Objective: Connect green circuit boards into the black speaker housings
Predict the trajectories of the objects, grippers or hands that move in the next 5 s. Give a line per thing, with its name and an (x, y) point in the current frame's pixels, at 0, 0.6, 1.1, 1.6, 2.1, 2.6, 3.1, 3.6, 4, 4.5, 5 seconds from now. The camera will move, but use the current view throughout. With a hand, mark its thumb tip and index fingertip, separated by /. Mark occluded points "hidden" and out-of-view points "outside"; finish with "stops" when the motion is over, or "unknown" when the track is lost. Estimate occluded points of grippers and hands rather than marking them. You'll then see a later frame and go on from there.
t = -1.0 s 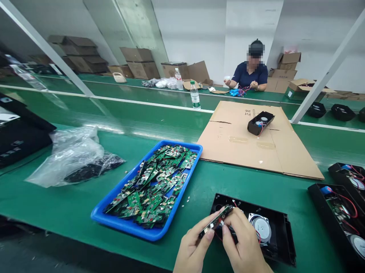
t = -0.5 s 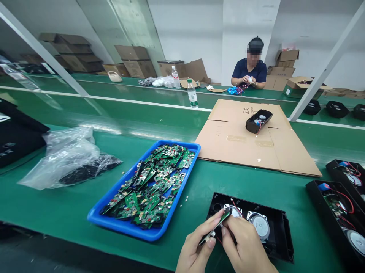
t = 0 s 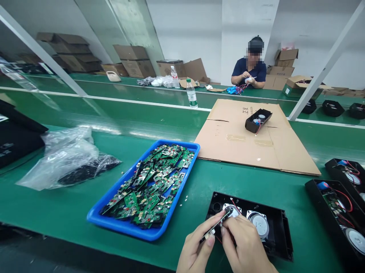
green circuit board: (217, 225) (205, 227) (212, 230) (219, 233) (224, 227) (228, 228) (227, 225) (225, 220) (229, 227) stops
left hand: (216, 234)/(222, 218) (206, 232)/(212, 225) unknown
right hand: (227, 226)/(222, 237) (249, 221)/(238, 226) (244, 222)/(240, 227) (246, 221)/(245, 231) (241, 224)/(240, 236) (240, 224)/(239, 236) (240, 222)/(236, 229) (248, 221)/(242, 223) (244, 231)/(237, 239) (244, 237)/(236, 233) (245, 235)/(238, 234)

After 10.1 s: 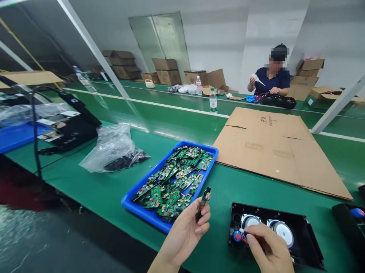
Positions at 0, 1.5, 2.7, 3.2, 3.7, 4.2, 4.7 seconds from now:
green circuit board: (202, 205) (225, 230) hidden hidden (217, 246) (219, 246) (223, 244)
black speaker housing: (274, 235) (274, 235) (268, 232) (255, 229) stops
left hand: (200, 200)/(205, 204) (228, 232)/(229, 218) unknown
right hand: (247, 234)/(240, 235) (240, 237)/(234, 243) (282, 252)/(285, 269) (262, 234)/(257, 233) (260, 239)/(253, 233) (259, 240)/(252, 228) (257, 239)/(250, 243)

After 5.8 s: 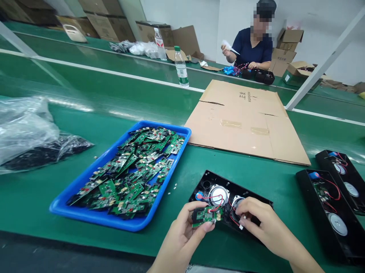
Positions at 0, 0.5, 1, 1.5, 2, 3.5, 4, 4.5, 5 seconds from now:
green circuit board: (206, 216) (208, 217) (206, 216) (209, 215) (214, 208) (211, 207) (215, 210) (217, 210) (218, 210)
left hand: (208, 219)/(207, 208) (210, 220)/(210, 209) (208, 218)/(208, 208) (212, 216)/(212, 206) (215, 211)/(216, 203) (212, 212)/(212, 205) (217, 214)/(218, 206) stops
right hand: (241, 218)/(236, 220) (234, 217)/(226, 217) (258, 217)/(246, 221) (230, 205)/(227, 213) (230, 204)/(229, 213) (237, 218)/(230, 223) (231, 212)/(225, 216) (234, 207)/(226, 208) (232, 204)/(227, 210)

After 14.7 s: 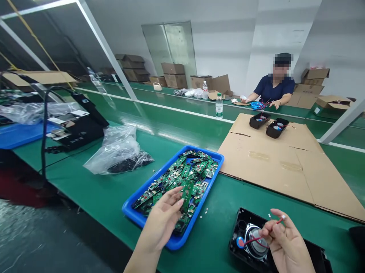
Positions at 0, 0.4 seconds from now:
green circuit board: (186, 194) (215, 211)
left hand: (183, 198)/(183, 188) (213, 209)/(214, 203)
right hand: (274, 225)/(269, 214) (256, 233)/(249, 238)

